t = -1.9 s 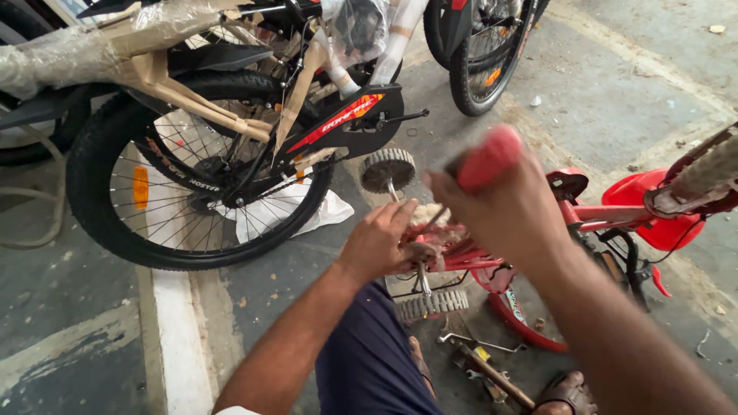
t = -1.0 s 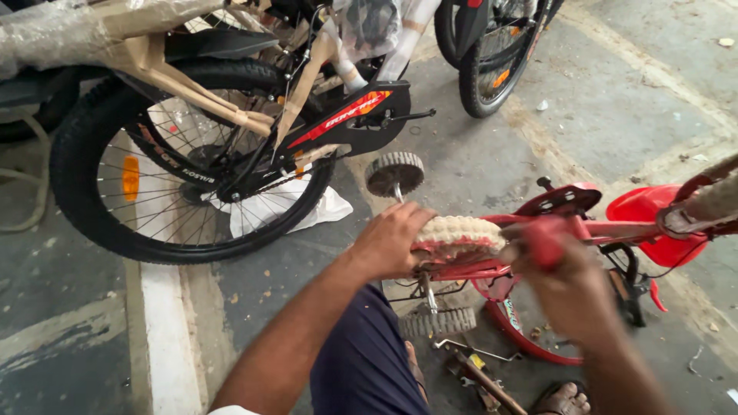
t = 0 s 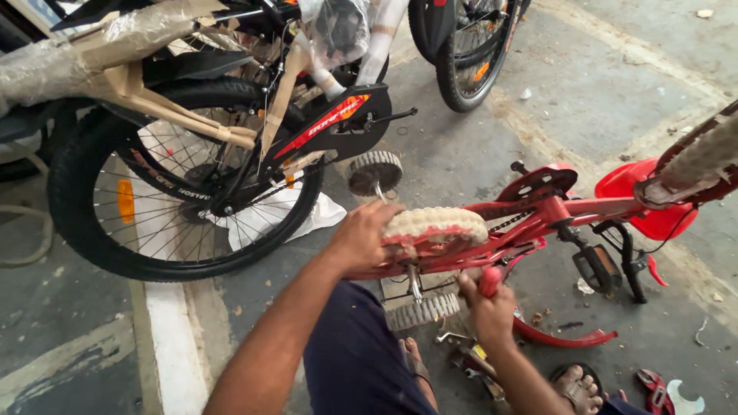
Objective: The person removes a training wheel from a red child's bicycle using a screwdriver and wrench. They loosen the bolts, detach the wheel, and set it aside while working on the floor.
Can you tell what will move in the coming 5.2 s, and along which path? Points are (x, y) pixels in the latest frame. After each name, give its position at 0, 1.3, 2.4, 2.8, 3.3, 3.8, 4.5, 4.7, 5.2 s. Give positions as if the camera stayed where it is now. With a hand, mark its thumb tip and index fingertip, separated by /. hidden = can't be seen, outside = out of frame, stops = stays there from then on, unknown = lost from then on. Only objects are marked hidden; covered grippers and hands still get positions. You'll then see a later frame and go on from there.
long red-handled screwdriver: (488, 302) (466, 361) (586, 370) (533, 341) (511, 346) (535, 356) (521, 352) (522, 349) (553, 246)
left hand: (410, 251)/(404, 208) (408, 246)/(381, 211) (417, 243)/(414, 201) (421, 239)/(408, 212) (422, 244)/(404, 216) (417, 239)/(413, 219) (425, 248)/(409, 218) (427, 246)/(413, 217) (439, 253)/(421, 222)
right hand: (459, 285)/(458, 289) (444, 338)/(459, 336) (560, 392)/(559, 352) (547, 378)/(550, 345) (520, 372)/(523, 348) (546, 384)/(549, 363) (540, 381)/(533, 361) (548, 378)/(533, 353) (599, 272)/(581, 247)

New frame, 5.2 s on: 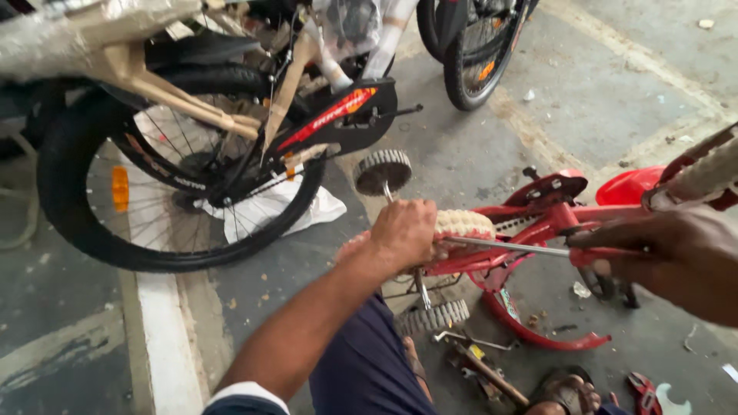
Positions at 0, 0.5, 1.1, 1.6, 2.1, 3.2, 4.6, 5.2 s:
long red-handled screwdriver: (559, 251) (516, 349) (488, 344) (509, 312) (477, 319) (476, 307) (421, 303) (428, 305)
left hand: (442, 253)/(425, 221) (421, 238)/(422, 223) (422, 233)/(420, 220) (422, 239)/(413, 215) (447, 269)/(430, 215) (450, 270)/(418, 206) (425, 270)/(393, 208) (425, 271)/(392, 207)
right hand: (605, 279)/(587, 253) (537, 381)/(528, 353) (509, 381)/(497, 353) (540, 362)/(532, 328) (526, 391)/(527, 375) (428, 258)/(420, 254) (442, 250)/(434, 242) (448, 276)/(441, 274)

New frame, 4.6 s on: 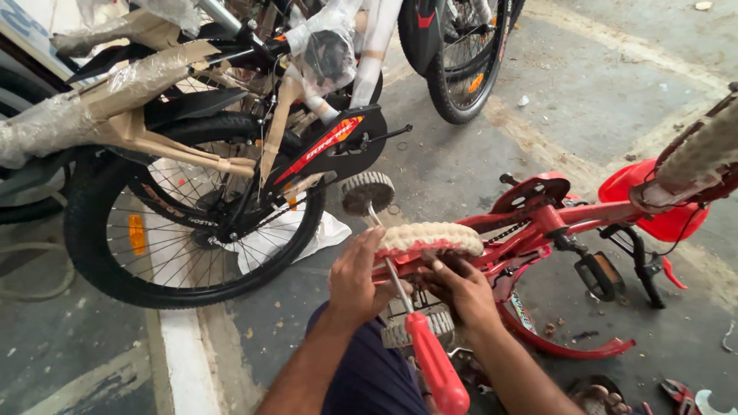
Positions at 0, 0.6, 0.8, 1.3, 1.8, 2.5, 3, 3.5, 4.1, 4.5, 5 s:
long red-handled screwdriver: (415, 319) (422, 321) (424, 318) (431, 317) (434, 320) (449, 319) (394, 338) (406, 342) (402, 337) (409, 337) (412, 338)
left hand: (416, 286)/(380, 229) (415, 287)/(380, 228) (417, 287)/(382, 228) (419, 285)/(383, 227) (421, 287)/(385, 228) (428, 284)/(394, 224) (400, 297)/(367, 239) (403, 297)/(367, 240) (404, 292)/(367, 238) (408, 293)/(370, 238) (410, 293)/(370, 238)
right hand: (439, 264)/(433, 257) (449, 290)/(443, 289) (472, 316)/(469, 286) (436, 250)/(427, 249) (459, 257)/(451, 251) (439, 277)/(436, 285) (456, 252)/(450, 247) (440, 281)/(436, 281) (457, 253)/(454, 251) (456, 250)/(451, 247) (478, 255)/(472, 265)

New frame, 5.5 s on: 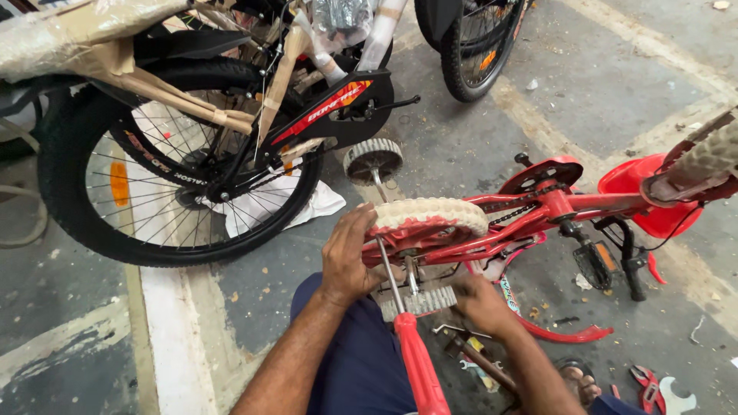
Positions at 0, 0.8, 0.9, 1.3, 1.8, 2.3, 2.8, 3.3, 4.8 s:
red child's bicycle with training wheels: (526, 219) (529, 220) (526, 218) (530, 216) (530, 220) (529, 219) (529, 219) (536, 224) (543, 243)
long red-handled screwdriver: (405, 319) (500, 324) (509, 357) (567, 372) (515, 371) (515, 380) (498, 378) (491, 363) hidden
left hand: (408, 271)/(371, 211) (419, 238)/(418, 198) (414, 235)/(411, 194) (427, 226)/(431, 194) (365, 256)/(349, 222) (360, 263)/(346, 229) (357, 259)/(354, 227) (377, 229)/(390, 235) (465, 331)/(476, 342)
right hand: (451, 298)/(446, 292) (496, 338)/(489, 299) (497, 354)/(488, 311) (554, 381)/(543, 336) (530, 398)/(520, 363) (533, 407)/(518, 376) (520, 403)/(505, 384) (501, 375)/(492, 355) (515, 391)/(523, 357)

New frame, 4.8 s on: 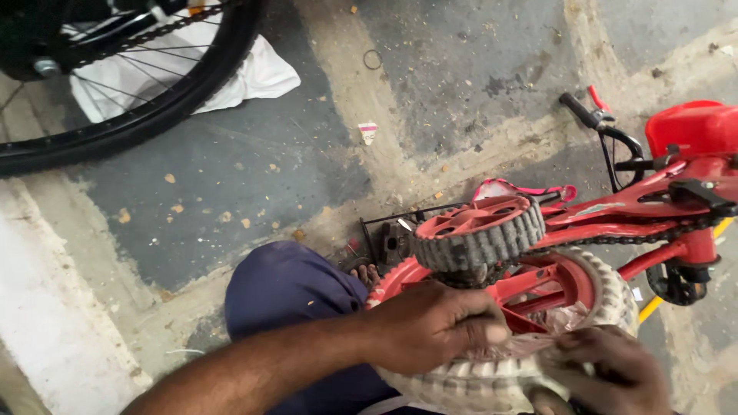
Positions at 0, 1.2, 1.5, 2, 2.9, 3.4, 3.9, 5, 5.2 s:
red child's bicycle with training wheels: (628, 231) (585, 242) (585, 242) (587, 239) (582, 238) (634, 231) (644, 207) (592, 161) (574, 142)
scrap of clear plastic wrap: (519, 344) (453, 353) (466, 354) (482, 318) (335, 275) hidden hidden hidden hidden
left hand: (504, 343)/(496, 334) (421, 351)/(434, 320) (442, 364)/(448, 351) (462, 321)/(477, 305) (368, 296)/(356, 256) (421, 362)/(422, 320) (419, 256)/(395, 221) (363, 175)/(343, 117) (328, 191)/(302, 117)
right hand: (525, 384)/(553, 361) (596, 360)/(588, 298) (605, 354)/(577, 308) (596, 344)/(559, 320) (571, 361)/(590, 300) (522, 356)/(548, 272) (549, 269)/(608, 225) (497, 258)/(510, 238) (496, 257)/(510, 237)

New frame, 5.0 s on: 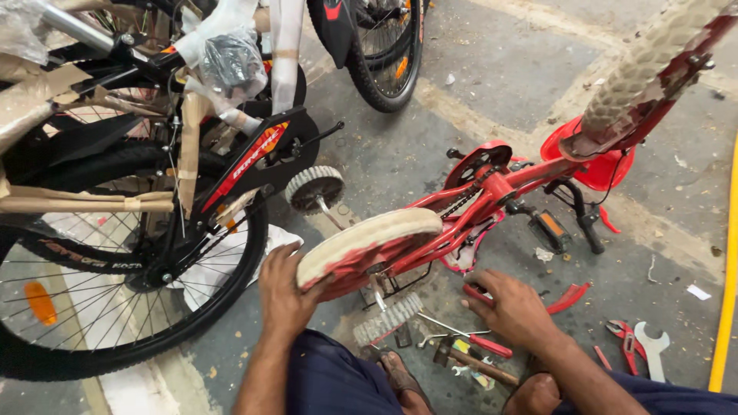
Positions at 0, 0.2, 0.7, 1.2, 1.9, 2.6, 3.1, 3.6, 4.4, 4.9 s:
red child's bicycle with training wheels: (473, 207) (470, 202) (470, 203) (473, 205) (500, 218) (500, 232) (486, 239) (496, 222) (518, 198) (518, 198)
bent metal socket wrench: (453, 335) (453, 335) (453, 335) (453, 335) (453, 335) (453, 335) (466, 342) (463, 325) (386, 378) (417, 325)
left hand: (330, 281)/(302, 253) (320, 302)/(291, 264) (339, 275)/(320, 240) (344, 273)/(317, 247) (363, 312)/(337, 288) (362, 326)/(335, 304) (348, 342)/(311, 325) (355, 323)/(335, 297) (402, 289)/(390, 253) (399, 288)/(383, 252)
right hand: (465, 305)/(470, 285) (465, 305)/(471, 285) (466, 305)/(471, 285) (469, 303)/(476, 286) (477, 309)/(481, 292) (485, 353)/(490, 344) (469, 360)/(474, 356) (449, 367)/(442, 368) (439, 321)/(435, 335) (443, 317)/(446, 299)

